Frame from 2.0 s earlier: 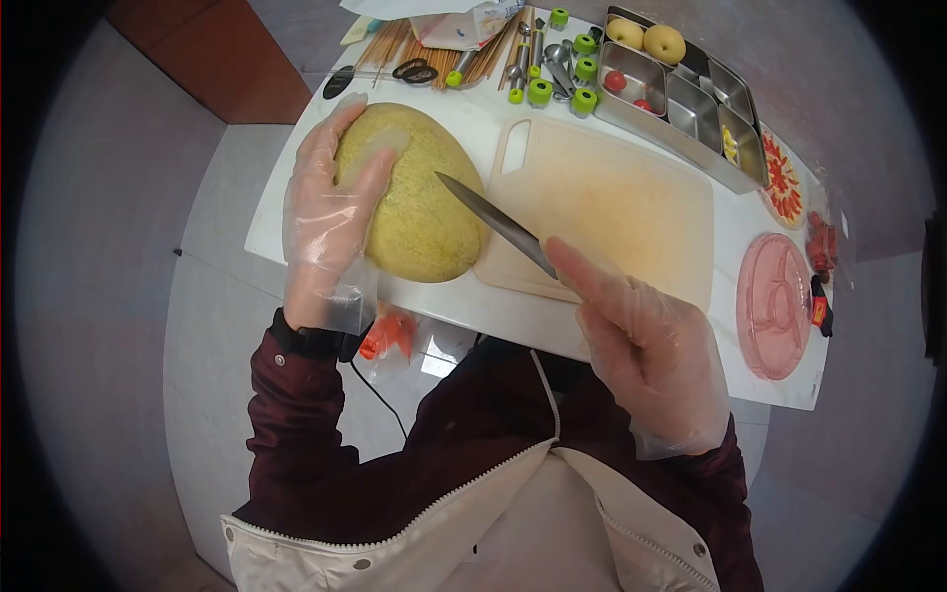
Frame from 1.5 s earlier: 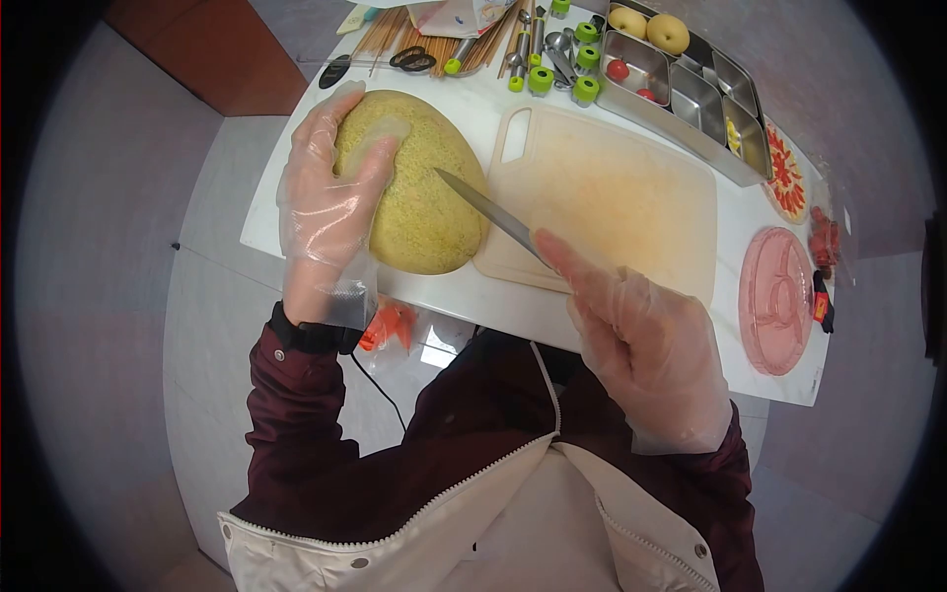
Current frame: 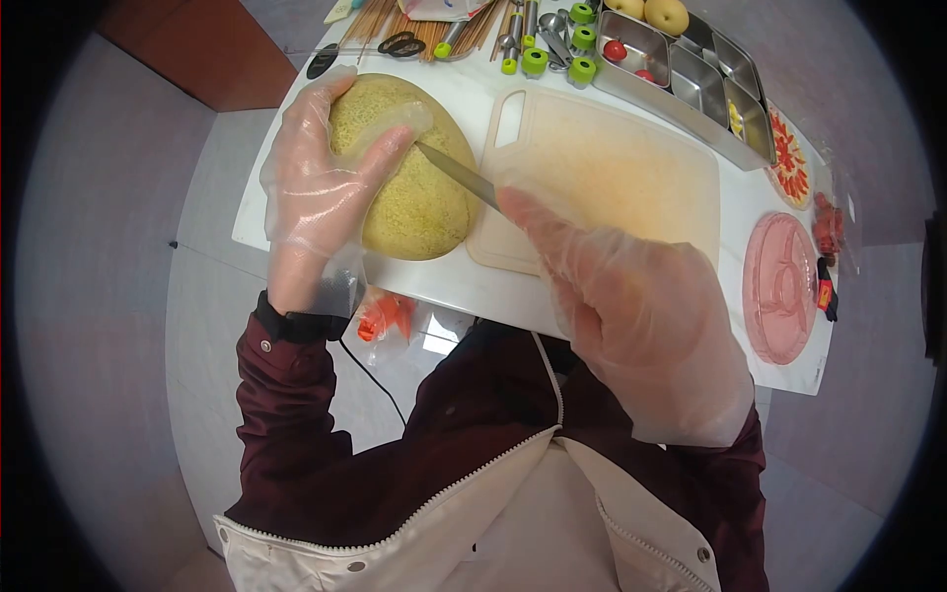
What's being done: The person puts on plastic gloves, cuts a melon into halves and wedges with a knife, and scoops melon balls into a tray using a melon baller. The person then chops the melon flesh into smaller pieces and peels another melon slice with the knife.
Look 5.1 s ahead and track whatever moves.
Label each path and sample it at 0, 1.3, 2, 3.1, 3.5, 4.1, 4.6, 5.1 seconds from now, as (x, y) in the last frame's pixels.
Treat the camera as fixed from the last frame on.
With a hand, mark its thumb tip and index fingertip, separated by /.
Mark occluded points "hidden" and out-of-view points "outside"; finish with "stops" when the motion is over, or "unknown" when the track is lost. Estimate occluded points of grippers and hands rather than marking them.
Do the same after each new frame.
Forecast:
yellow-green melon: (402, 167) (401, 172) (403, 177) (405, 178) (399, 207) (404, 194) (379, 198) (387, 186)
knife with a pale wooden handle: (502, 203) (472, 237) (504, 276) (462, 244) (463, 247) (469, 235) (478, 215) (459, 202)
left hand: (406, 133)/(350, 83) (349, 110)/(337, 92) (352, 116)/(338, 95) (376, 124)/(354, 81) (453, 272)/(476, 211) (436, 233)/(461, 160) (390, 210)/(404, 125) (388, 193)/(405, 109)
right hand: (569, 262)/(519, 192) (490, 295)/(498, 237) (530, 330)/(546, 322) (478, 272)/(493, 266) (521, 318)/(513, 285) (546, 217)/(522, 189) (581, 263)/(529, 223) (507, 247)/(506, 230)

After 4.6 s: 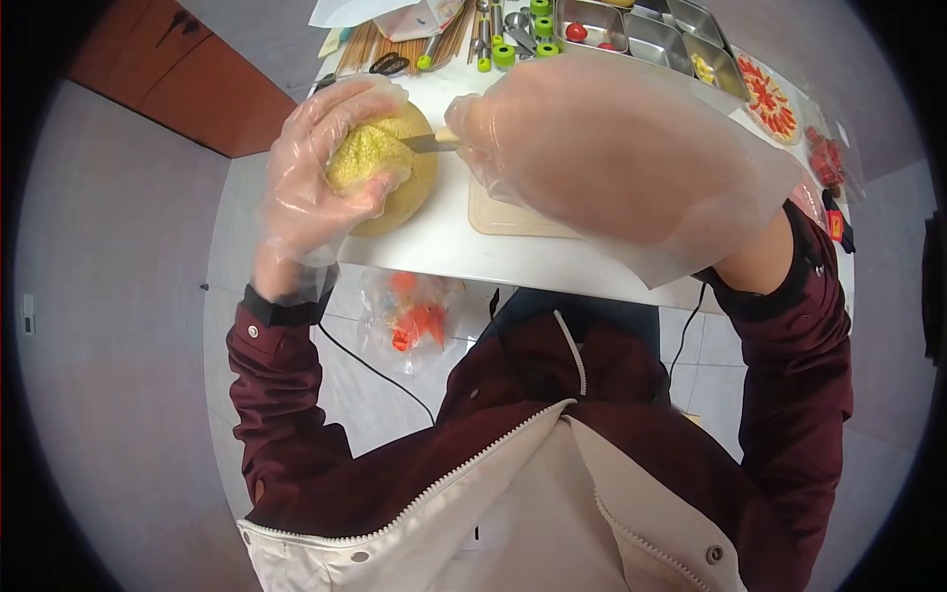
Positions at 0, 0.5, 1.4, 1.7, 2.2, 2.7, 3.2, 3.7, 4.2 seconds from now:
yellow-green melon: (376, 166) (382, 157) (343, 145) (338, 143) (336, 136) (340, 148) (338, 151) (336, 151) (349, 154)
knife with a pale wooden handle: (436, 142) (438, 157) (374, 139) (372, 136) (390, 175) (391, 175) (391, 175) (391, 175) (380, 165)
left hand: (387, 176)/(387, 108) (384, 164)/(387, 97) (333, 94)/(328, 70) (326, 90)/(324, 72) (321, 73)/(321, 64) (303, 65)/(324, 62) (312, 82)/(319, 85) (301, 88)/(307, 93) (333, 90)/(332, 97)
right hand: (530, 170)/(472, 137) (483, 187)/(480, 174) (427, 143)/(424, 130) (424, 168)/(418, 152) (423, 203)/(427, 188) (422, 171)/(434, 168) (407, 166)/(416, 163) (420, 202)/(426, 194) (400, 184)/(407, 184)

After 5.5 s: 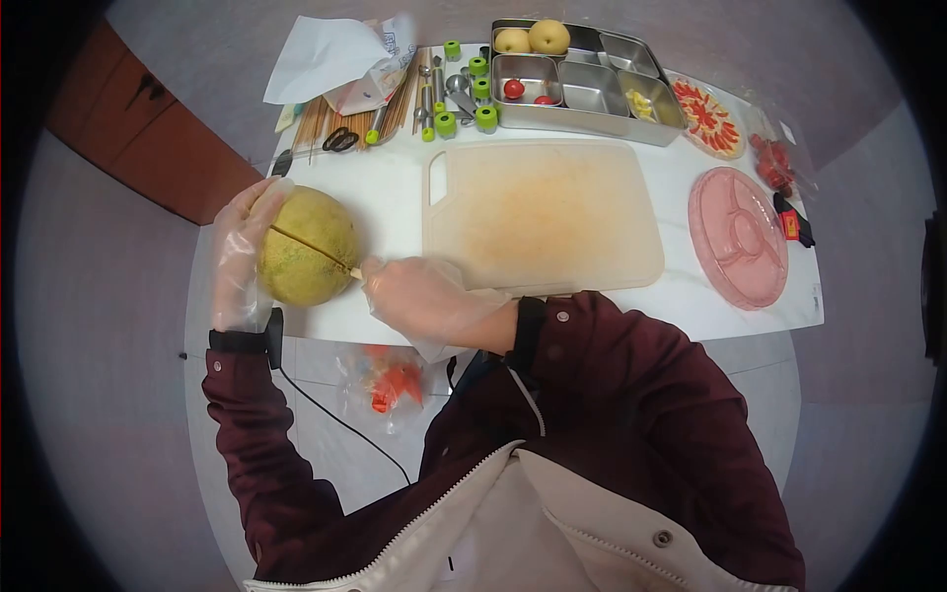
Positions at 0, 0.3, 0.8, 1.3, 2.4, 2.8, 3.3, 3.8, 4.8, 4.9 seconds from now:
left hand: (280, 187)/(288, 182) (285, 190)/(292, 186) (279, 193)/(286, 190) (311, 232)/(275, 188) (285, 231)/(260, 196) (284, 223)/(260, 189) (307, 214)/(289, 174) (266, 218)/(284, 204) (306, 172)/(307, 166) (310, 177)/(305, 164)
right hand: (378, 290)/(386, 280) (379, 299)/(390, 289) (377, 291)/(389, 281) (385, 298)/(386, 285) (383, 302)/(389, 295) (375, 294)/(380, 291) (377, 242)/(390, 241) (250, 181)/(240, 178) (372, 246)/(380, 244) (384, 259)/(383, 253)

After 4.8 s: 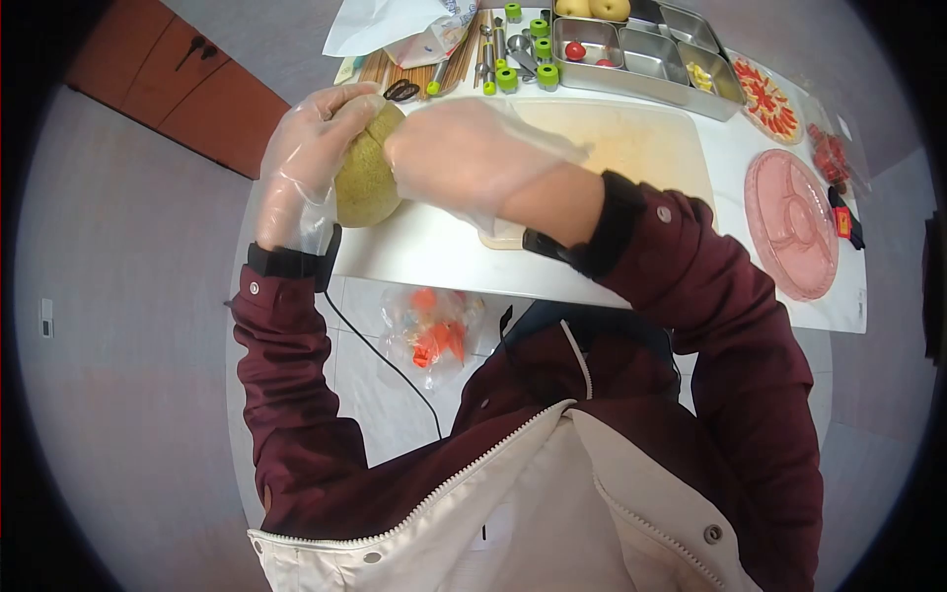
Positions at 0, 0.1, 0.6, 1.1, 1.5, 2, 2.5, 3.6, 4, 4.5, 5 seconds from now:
yellow-green melon: (365, 166) (371, 163) (431, 184) (437, 201) (413, 213) (402, 215) (431, 200) (438, 180) (463, 176) (427, 139) (412, 143)
melon half with loose seed pulp: hidden hidden hidden hidden hidden hidden (364, 222) (341, 245) (332, 228) (272, 270) (286, 242)
knife with a pale wooden handle: hidden hidden (683, 159) (723, 217) (736, 227) (733, 219) stops
left hand: (369, 101)/(370, 100) (373, 105)/(368, 98) (445, 178)/(428, 115) (461, 237)/(449, 171) (407, 227)/(342, 183) (413, 251)/(339, 184) (368, 255)/(330, 185) (336, 322)/(323, 279) (351, 304)/(316, 262) (238, 334)/(256, 263) (257, 306)/(279, 217)
right hand: (430, 172)/(438, 172) (441, 186)/(441, 181) (712, 187)/(717, 196) (735, 242)/(754, 220) (736, 264)/(758, 221) (391, 222)/(440, 134) (407, 220)/(444, 141) (472, 148)/(456, 144) (531, 148)/(481, 152) (467, 116)/(428, 116) (427, 132)/(441, 126)

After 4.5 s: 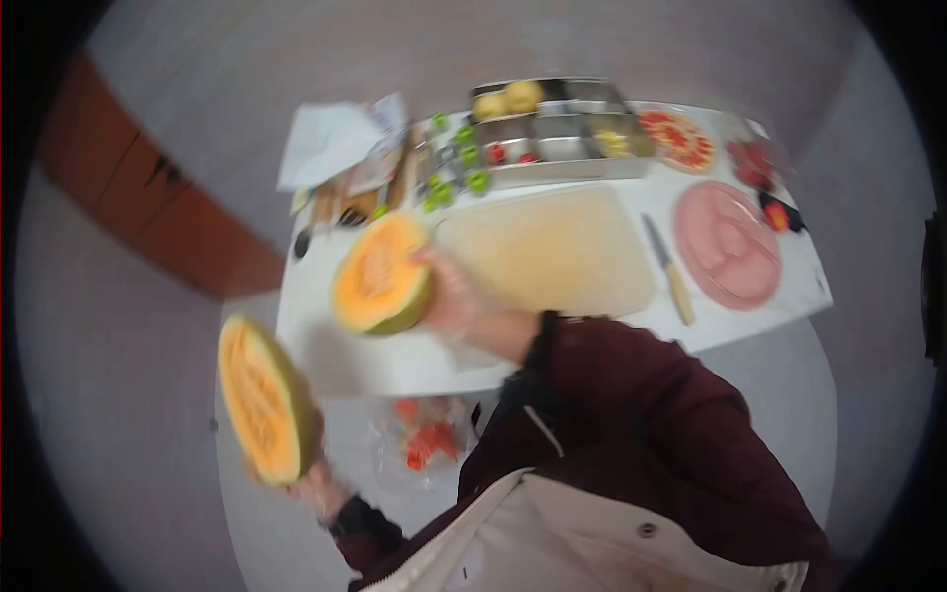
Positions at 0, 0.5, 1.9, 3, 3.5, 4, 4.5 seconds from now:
melon half with loose seed pulp: (266, 400) (277, 376) (639, 165) (608, 77) (597, 82) stops
left hand: (246, 459)/(251, 395) (265, 435)/(267, 355) (540, 171)/(585, 161) (299, 358)/(308, 343) (297, 362)/(306, 353) (320, 362)/(334, 335) (320, 303)/(350, 299)
right hand: (411, 250)/(379, 250) (380, 264)/(391, 253) (732, 141)/(663, 140) (645, 65)/(627, 70) (599, 81)/(610, 76) (616, 94)/(618, 82) (719, 218)/(689, 170)

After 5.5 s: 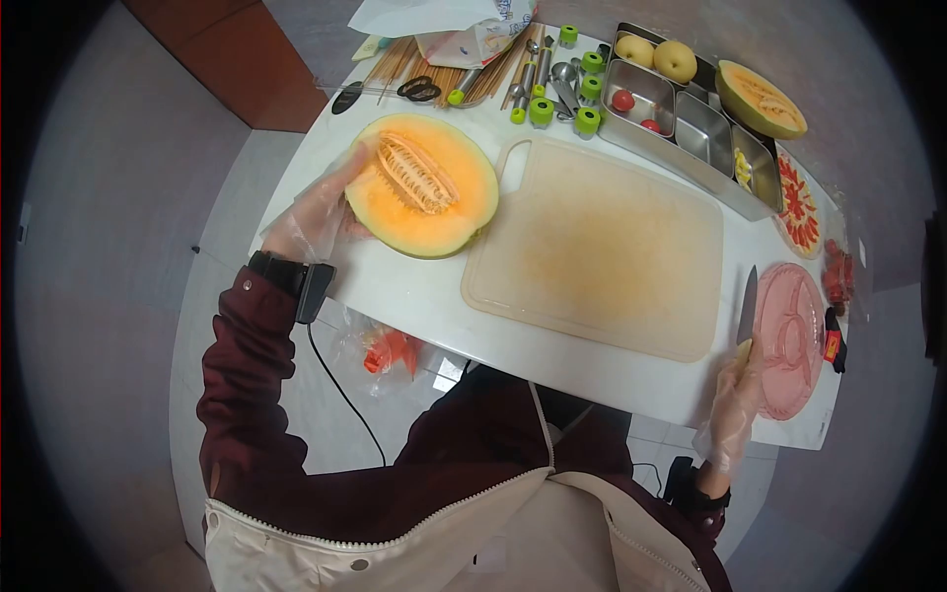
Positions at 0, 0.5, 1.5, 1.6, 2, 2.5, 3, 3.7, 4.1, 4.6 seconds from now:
yellow-green melon: (422, 184) (417, 192) (356, 240) (356, 237) (372, 234) (395, 238) (400, 244) stops
knife with a pale wooden handle: (744, 337) (671, 300) (497, 255) (501, 263) (549, 284) (515, 322) (489, 330) stops
left hand: (361, 137)/(393, 148) (367, 183)/(388, 179) (292, 227)/(334, 204) (286, 230)/(329, 201) (324, 234)/(328, 200) (392, 271)/(317, 209) (407, 294)/(311, 214) (389, 270)/(369, 216) (394, 274)/(382, 226) (342, 215)/(335, 178)
right hand: (730, 370)/(751, 332) (658, 343)/(676, 295) (449, 284)/(455, 280) (453, 286)/(453, 276) (508, 315)/(513, 285) (530, 370)/(518, 301) (531, 377)/(511, 313) (538, 385)/(517, 313) stops

